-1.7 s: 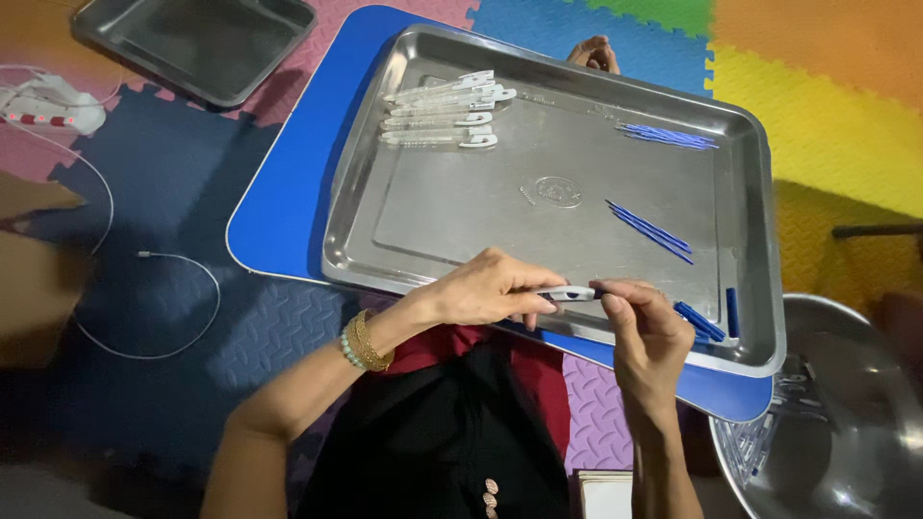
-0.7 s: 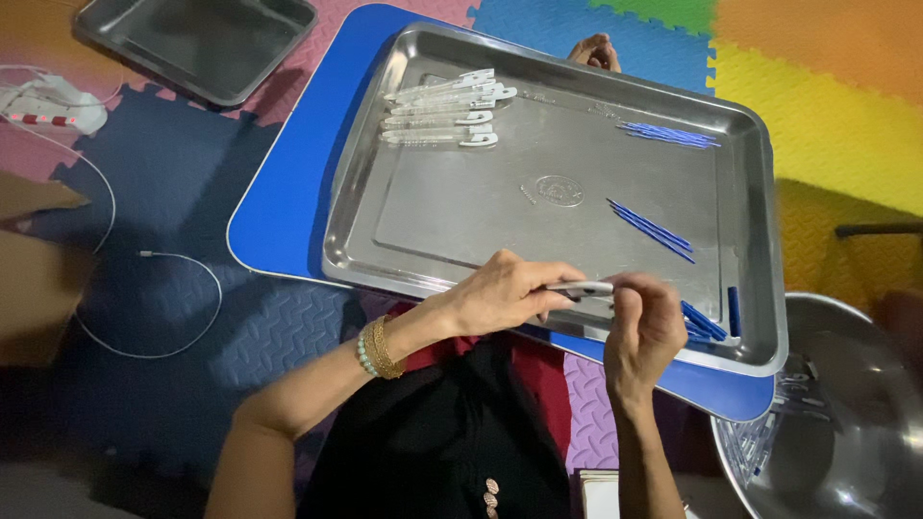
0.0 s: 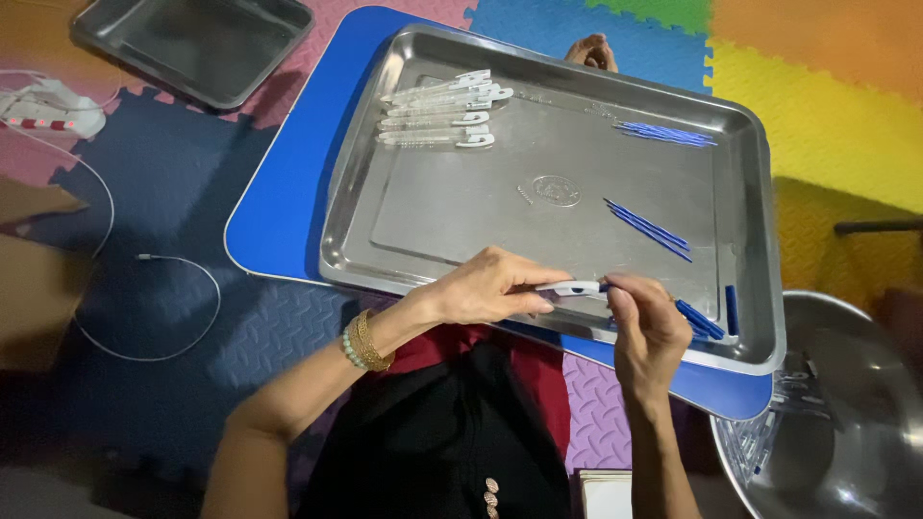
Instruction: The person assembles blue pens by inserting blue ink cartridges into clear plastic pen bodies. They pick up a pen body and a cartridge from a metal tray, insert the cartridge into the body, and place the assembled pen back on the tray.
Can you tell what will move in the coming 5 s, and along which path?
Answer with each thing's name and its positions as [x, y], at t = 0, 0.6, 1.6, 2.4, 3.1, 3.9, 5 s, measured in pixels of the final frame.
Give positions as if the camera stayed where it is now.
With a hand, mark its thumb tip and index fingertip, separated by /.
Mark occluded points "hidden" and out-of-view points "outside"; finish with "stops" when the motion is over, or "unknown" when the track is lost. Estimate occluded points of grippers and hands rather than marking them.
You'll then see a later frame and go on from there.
blue pen plunger tube: [604, 287] [612, 296] [617, 297] [625, 304] [622, 307] [617, 305] [612, 311]
left hand: [546, 304]/[573, 276] [545, 302]/[570, 279] [552, 301]/[574, 281] [541, 304]/[558, 292] stops
right hand: [614, 287]/[611, 279] [626, 293]/[623, 292] [627, 294]/[628, 290] [671, 305]/[660, 308] [674, 301]/[659, 312] [647, 310]/[646, 305] [641, 305]/[634, 318]

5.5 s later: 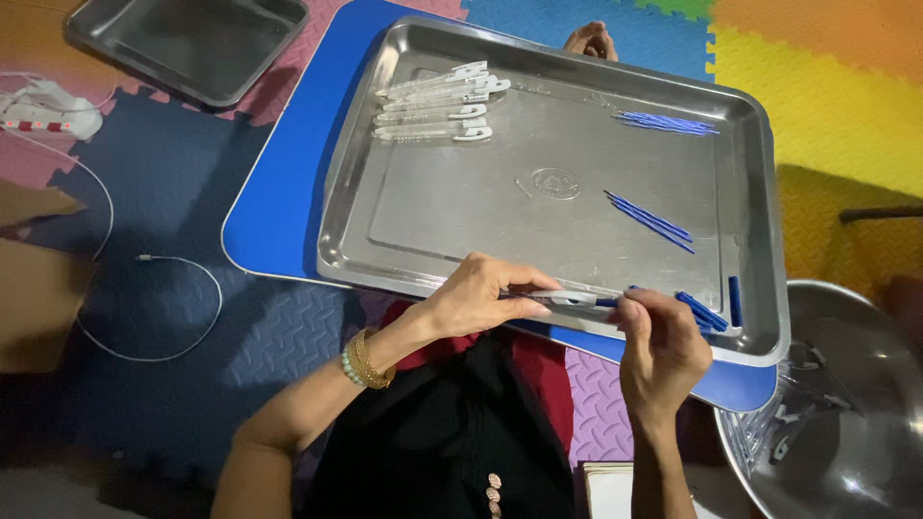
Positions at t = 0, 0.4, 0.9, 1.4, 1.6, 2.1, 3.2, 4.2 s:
clear pen body with white clip: [554, 297] [571, 303] [569, 302] [573, 295] [574, 290] [568, 303] [594, 272] [560, 283]
blue pen plunger tube: [607, 303] [611, 302] [617, 300] [622, 299] hidden hidden hidden [637, 287]
left hand: [548, 313]/[560, 290] [570, 322]/[586, 301] [563, 318]/[581, 298] [568, 317]/[584, 293] [559, 311]/[575, 289] [554, 302]/[566, 309] [578, 281]/[594, 269] [543, 292]/[571, 273]
right hand: [630, 303]/[635, 300] [624, 306]/[629, 303] [627, 302]/[624, 314] [622, 308]/[622, 287] [605, 305]/[614, 278] [605, 300]/[600, 296] [643, 259]/[638, 268] [699, 277]/[677, 293]

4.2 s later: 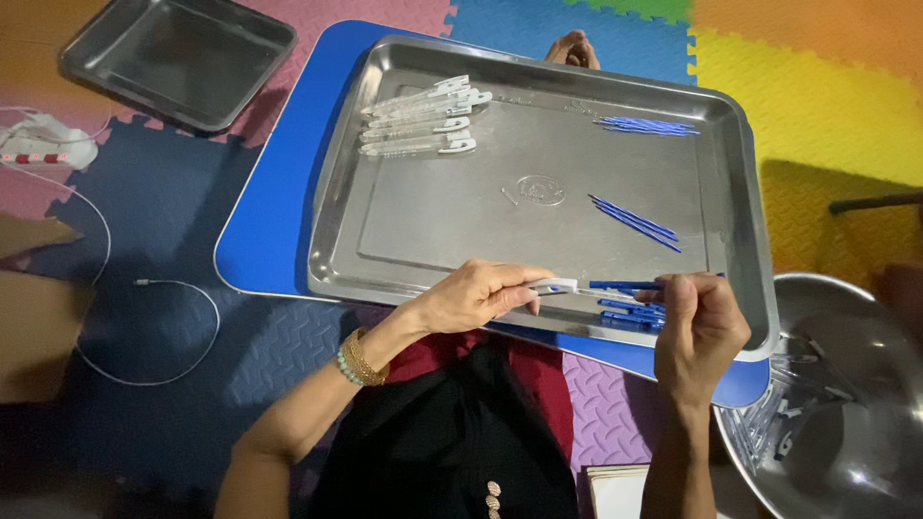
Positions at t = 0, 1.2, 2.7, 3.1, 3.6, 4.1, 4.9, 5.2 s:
clear pen body with white clip: [547, 285] [547, 297] [556, 298] [566, 291] [619, 304] [858, 398] hidden hidden
blue pen plunger tube: [622, 285] [606, 300] [595, 300] [624, 302] [663, 303] hidden hidden hidden
small metal spring: [509, 196] [509, 196] [509, 196] [509, 196] [509, 196] [509, 196] [513, 199] [527, 214]
left hand: [530, 295]/[557, 275] [537, 307]/[562, 290] [545, 306]/[565, 289] [558, 303]/[578, 283] [611, 314]/[622, 298] [559, 278]/[566, 257] [510, 207]/[514, 197] [525, 221]/[532, 214]
right hand: [680, 273]/[661, 289] [636, 298]/[633, 299] [609, 296]/[631, 291] [601, 301]/[607, 279] [624, 306]/[614, 291] [873, 404]/[883, 417] [662, 247]/[662, 243] [672, 263]/[671, 246]

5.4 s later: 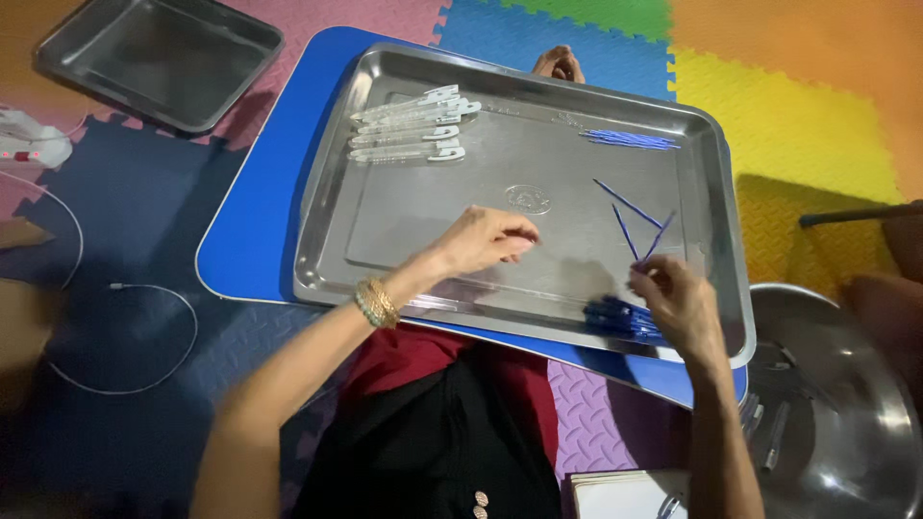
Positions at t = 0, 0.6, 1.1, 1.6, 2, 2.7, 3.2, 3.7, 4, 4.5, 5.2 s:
clear pen body with white clip: [407, 154] [407, 154] [407, 154] [407, 154] [407, 154] [407, 154] [418, 179] [468, 245] [480, 261] [495, 262] [498, 272]
thin blue ink cartridge: [656, 241] [623, 254] [567, 279] [569, 285] [560, 295] [547, 291] [569, 271] [554, 277] [557, 291] [554, 286] [563, 288]
small metal spring: [523, 237] [559, 279] [535, 258] hidden hidden hidden hidden hidden hidden hidden hidden
left hand: [530, 247]/[538, 241] [553, 284]/[560, 274] [532, 264]/[543, 252] [532, 272]/[543, 266] [525, 287]/[537, 277] [536, 249]/[550, 241] [453, 180]/[450, 171] [498, 257]/[513, 248] [510, 276]/[528, 263] [520, 275]/[533, 253] [516, 285]/[536, 267]
right hand: [626, 276]/[634, 267] [589, 272]/[591, 266] [619, 306]/[595, 287] [648, 306]/[607, 293] [629, 318]/[597, 289] [566, 310]/[562, 300] [594, 300]/[591, 291] [594, 306]/[587, 294] [608, 304]/[590, 299] [608, 307]/[587, 303] [625, 309]/[603, 299]

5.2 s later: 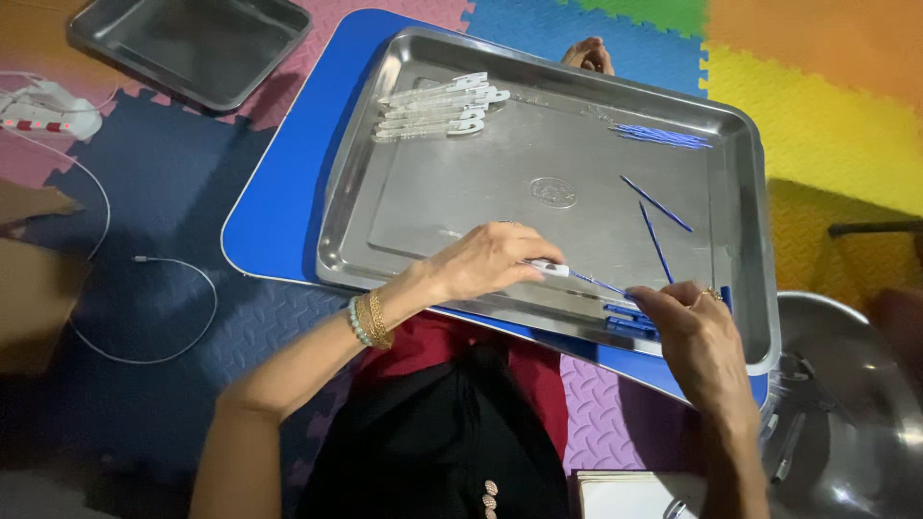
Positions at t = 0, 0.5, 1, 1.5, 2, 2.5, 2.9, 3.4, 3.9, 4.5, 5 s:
clear pen body with white clip: [526, 264] [551, 263] [551, 261] [551, 279] [548, 288] [550, 293] [552, 292] [559, 295] [564, 289] [628, 313] [757, 351]
blue pen plunger tube: hidden hidden [640, 286] [612, 299] [617, 301] [616, 305] [619, 301] [615, 303] [614, 293] [669, 319] hidden
left hand: [541, 278]/[563, 261] [561, 272]/[585, 260] [570, 275]/[590, 250] [577, 300]/[586, 287] [570, 311]/[586, 290] [569, 314]/[584, 292] [563, 311]/[578, 289] [567, 313]/[581, 292] [571, 308]/[585, 284] [615, 317]/[628, 317] [633, 309]/[646, 298]
right hand: [652, 309]/[629, 297] [647, 300]/[653, 269] [644, 296]/[646, 290] [613, 310]/[616, 295] [652, 307]/[647, 298] [633, 314]/[639, 290] [637, 305]/[647, 296] [629, 305]/[656, 301] [628, 300]/[634, 288] [654, 316]/[632, 295] [795, 363]/[753, 342]

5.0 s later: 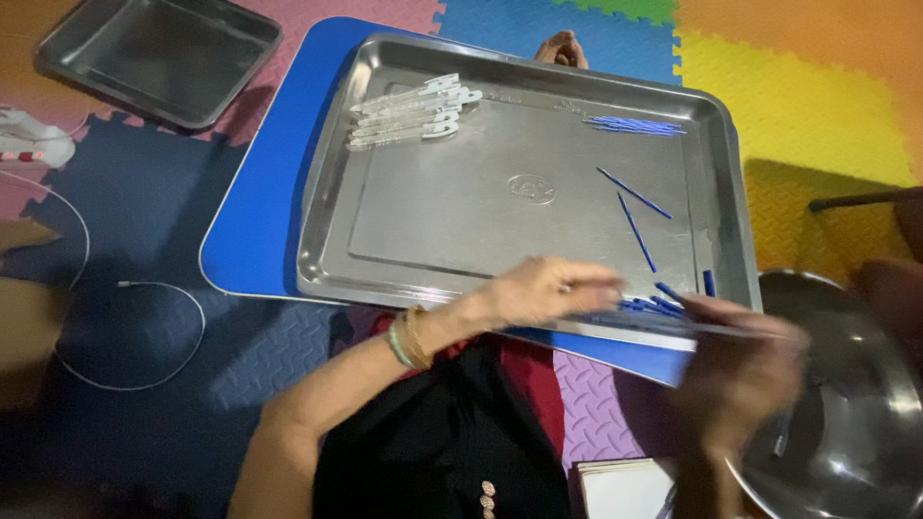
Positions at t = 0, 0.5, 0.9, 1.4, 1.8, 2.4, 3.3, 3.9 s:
thin blue ink cartridge: [636, 232] [636, 232] [636, 232] [631, 221] [630, 227] [643, 235] [559, 242] [543, 262]
bunch of clear pen bodies: [411, 118] [411, 118] [401, 117] [400, 147] [413, 141] stops
left hand: [610, 298]/[624, 286] [494, 205]/[496, 180] [459, 112]/[460, 83] [468, 168]/[464, 142] [552, 118]/[557, 108] [547, 151]/[552, 148] [528, 224]/[547, 218] [533, 244]/[543, 229]
right hand: [771, 341]/[731, 322] [757, 420]/[794, 404] [727, 275]/[737, 257] [642, 241]/[639, 230] [636, 248]/[637, 242] [642, 266]/[641, 253] [609, 267]/[599, 251] [568, 274]/[562, 266]

